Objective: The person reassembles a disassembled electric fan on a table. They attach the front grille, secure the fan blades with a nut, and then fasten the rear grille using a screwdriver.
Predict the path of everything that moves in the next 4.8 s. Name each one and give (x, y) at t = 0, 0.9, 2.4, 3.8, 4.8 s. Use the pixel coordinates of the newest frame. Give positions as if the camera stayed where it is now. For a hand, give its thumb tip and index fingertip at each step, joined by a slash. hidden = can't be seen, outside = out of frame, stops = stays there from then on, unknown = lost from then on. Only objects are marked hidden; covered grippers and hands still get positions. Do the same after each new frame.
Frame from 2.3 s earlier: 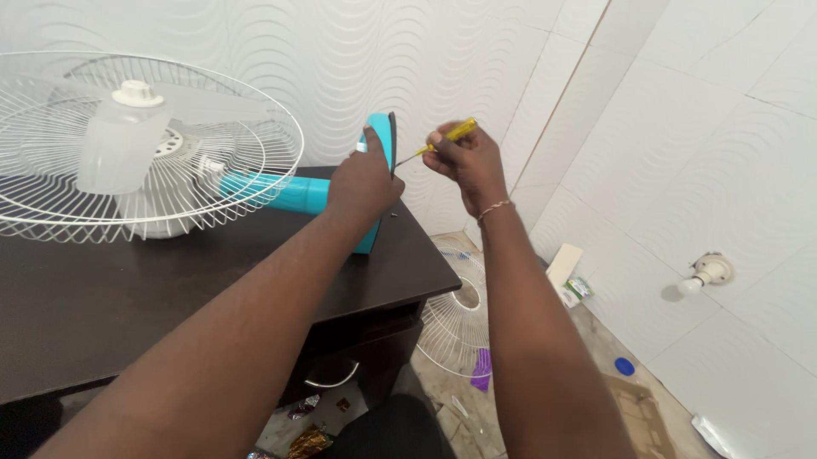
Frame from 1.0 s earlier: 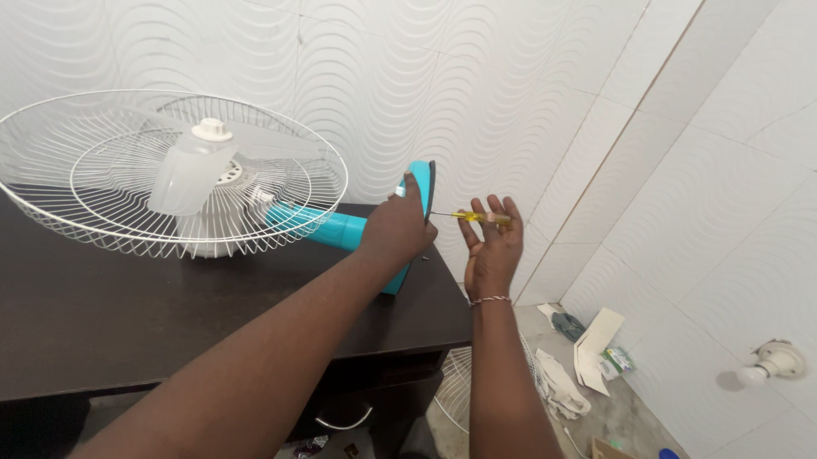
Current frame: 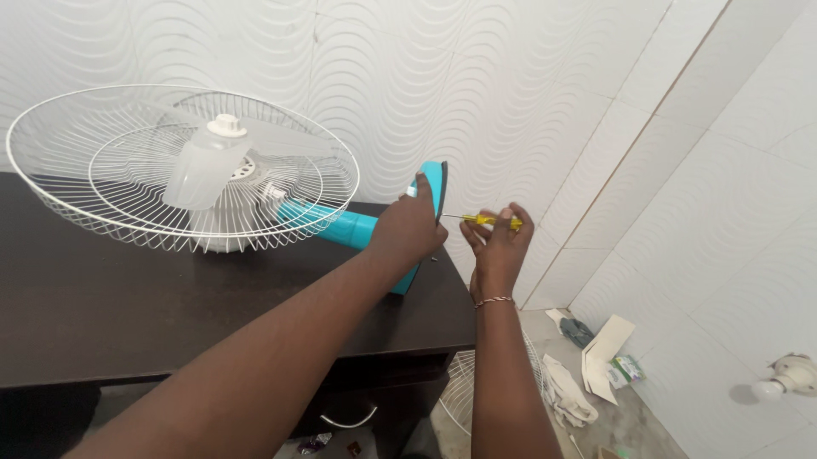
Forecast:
teal and white table fan: (280, 203) (281, 203) (269, 209) (250, 199) (241, 203)
yellow screwdriver: (484, 219) (481, 219) (457, 266) (391, 294) (391, 294)
left hand: (437, 231)/(412, 172) (434, 229)/(413, 172) (430, 237)/(404, 177) (374, 318)/(336, 262) (384, 267)/(363, 227)
right hand: (504, 213)/(510, 208) (505, 211)/(516, 206) (463, 254)/(470, 252) (419, 255)/(430, 230) (436, 259)/(439, 250)

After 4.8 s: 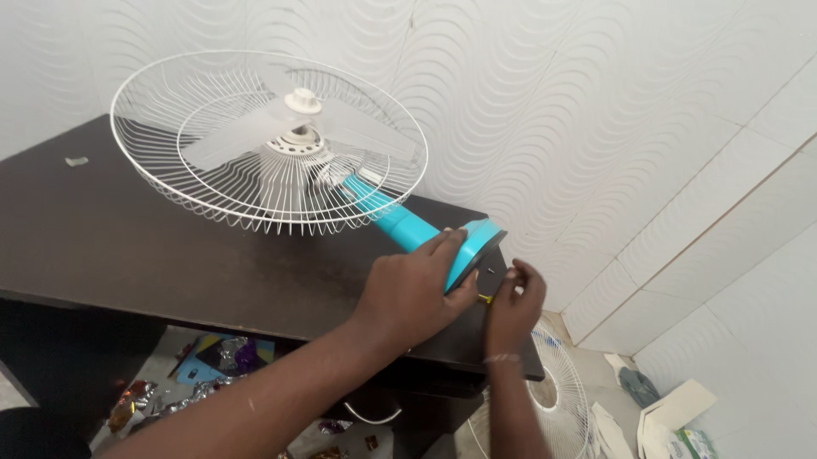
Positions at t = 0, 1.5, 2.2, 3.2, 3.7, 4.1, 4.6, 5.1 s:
yellow screwdriver: (485, 298) (485, 298) (485, 298) (485, 298) (485, 298) (485, 298) (489, 312) (546, 326)
small metal screw: (490, 270) (504, 261) (501, 264) (488, 257) (489, 251) hidden hidden hidden
left hand: (472, 277)/(457, 230) (494, 276)/(472, 221) (496, 289)/(473, 226) (477, 273)/(467, 227) (489, 262)/(469, 225) (497, 252)/(476, 225) (501, 242)/(481, 227) (498, 241)/(477, 235)
right hand: (511, 274)/(515, 265) (511, 269)/(521, 255) (506, 268)/(513, 260) (495, 261)/(498, 255) (494, 256)/(490, 254) (502, 264)/(502, 255) (500, 303)/(501, 298) (545, 274)/(544, 262)

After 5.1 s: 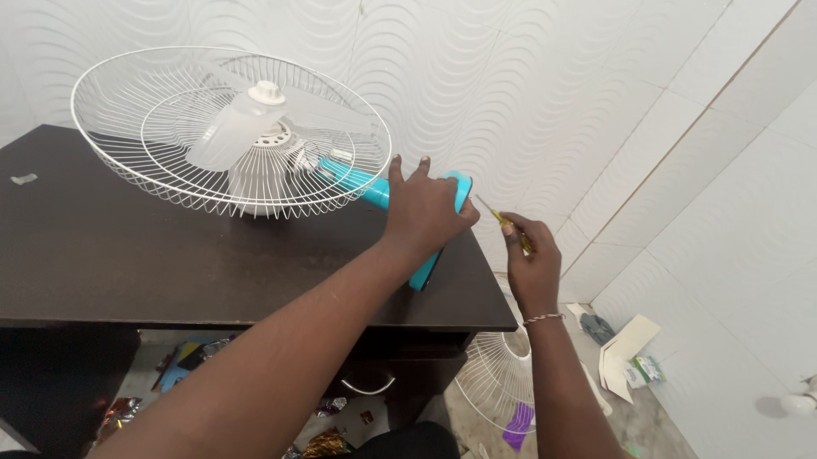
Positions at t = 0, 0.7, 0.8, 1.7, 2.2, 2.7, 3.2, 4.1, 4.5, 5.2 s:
yellow screwdriver: (506, 223) (501, 226) (500, 226) (505, 228) (512, 227) (511, 219) (519, 220) (523, 212) (515, 220) (504, 225)
right hand: (507, 227)/(505, 217) (502, 227)/(500, 216) (502, 227)/(500, 216) (502, 227)/(500, 216) (500, 227)/(509, 218) (503, 215)/(514, 210) (527, 200)/(523, 210) (528, 194)/(532, 201) (523, 219)/(538, 213) (526, 223)/(530, 218)

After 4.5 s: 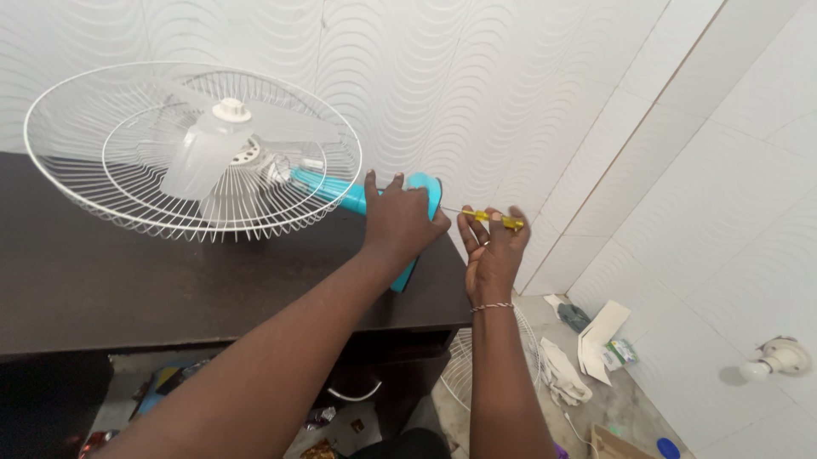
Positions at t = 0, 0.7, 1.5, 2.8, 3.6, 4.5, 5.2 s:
teal and white table fan: (290, 173) (288, 173) (285, 175) (286, 177) (287, 173) (276, 167) (266, 164)
yellow screwdriver: (483, 217) (475, 222) (482, 220) (476, 227) (465, 257) (482, 200) (458, 206)
left hand: (439, 211)/(419, 206) (438, 214)/(418, 201) (437, 213)/(418, 202) (435, 216)/(416, 206) (442, 230)/(420, 188) (331, 248)/(323, 224) (318, 225)/(311, 211)
right hand: (496, 216)/(512, 208) (500, 219)/(504, 214) (506, 223)/(512, 214) (487, 224)/(497, 224) (468, 255)/(479, 259) (462, 194)/(445, 189) (429, 200)/(416, 198)

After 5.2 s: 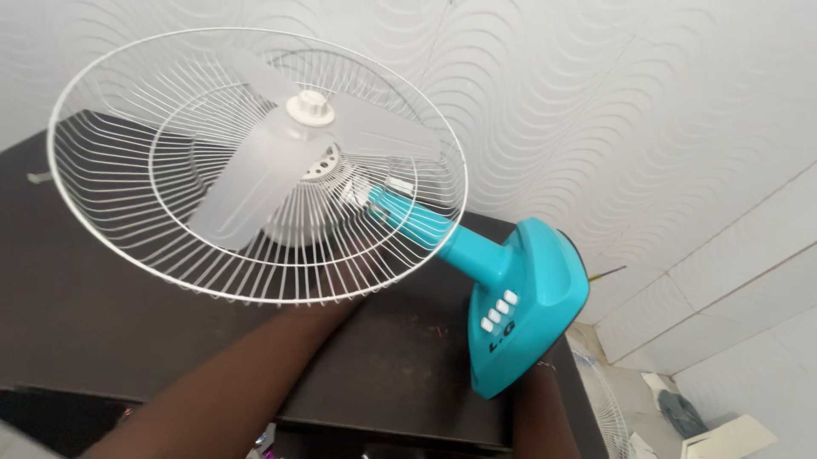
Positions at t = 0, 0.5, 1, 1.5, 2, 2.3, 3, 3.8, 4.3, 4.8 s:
teal and white table fan: (369, 194) (371, 215) (371, 215) (371, 215) (371, 215) (371, 215) (374, 197) (300, 214) (305, 210) (305, 197)
yellow screwdriver: (597, 277) (556, 335) (490, 428) (362, 358) (373, 360) stops
left hand: (408, 256)/(403, 235) (363, 340)/(357, 329) (357, 386)/(353, 371) (342, 367)/(346, 357) (410, 344)/(416, 349) (485, 366)/(487, 378) (577, 321)/(538, 266) (487, 369)/(471, 272) (502, 368)/(469, 269) (533, 267)/(473, 223)
right hand: (555, 257)/(536, 246) (556, 292)/(541, 285) (510, 448)/(518, 425) (368, 377)/(378, 359) (409, 381)/(429, 340) (499, 390)/(507, 366) (540, 321)/(536, 308) (528, 253)/(508, 246) (532, 247)/(513, 240) (529, 240)/(515, 238)

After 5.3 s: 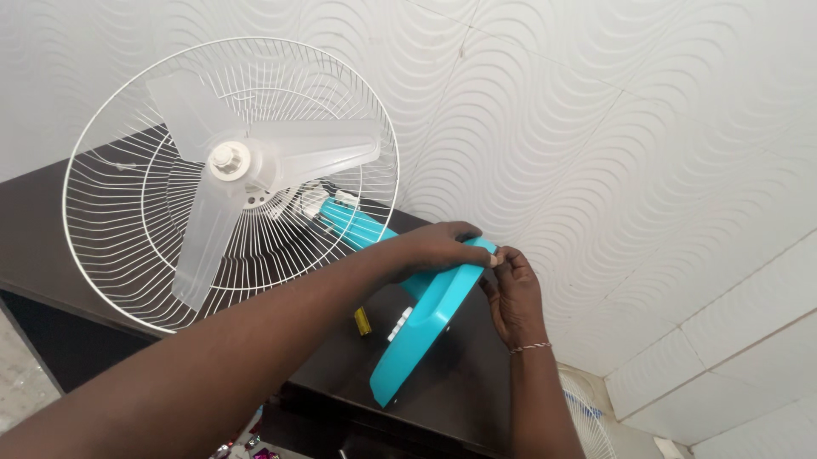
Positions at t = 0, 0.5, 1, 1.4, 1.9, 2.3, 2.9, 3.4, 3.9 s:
teal and white table fan: (322, 205) (325, 205) (323, 200) (321, 198) (326, 201) (326, 203) (329, 202) (330, 202) (343, 208)
yellow screwdriver: (361, 319) (361, 319) (361, 319) (361, 319) (361, 319) (418, 308) (502, 292) (569, 279) (541, 297)
left hand: (490, 263)/(473, 236) (488, 261)/(483, 244) (503, 250)/(506, 243) (494, 249)/(508, 252) (500, 246)/(506, 254) (500, 254)/(508, 259) (505, 249)/(511, 256) (501, 255)/(510, 253) (510, 261)/(521, 259)
right hand: (498, 253)/(500, 251) (496, 253)/(480, 233) (504, 253)/(492, 247) (530, 262)/(536, 250) (326, 353)/(323, 341) (303, 329)/(330, 293) (323, 367)/(324, 337) (605, 279)/(618, 267) (562, 301)/(586, 316)

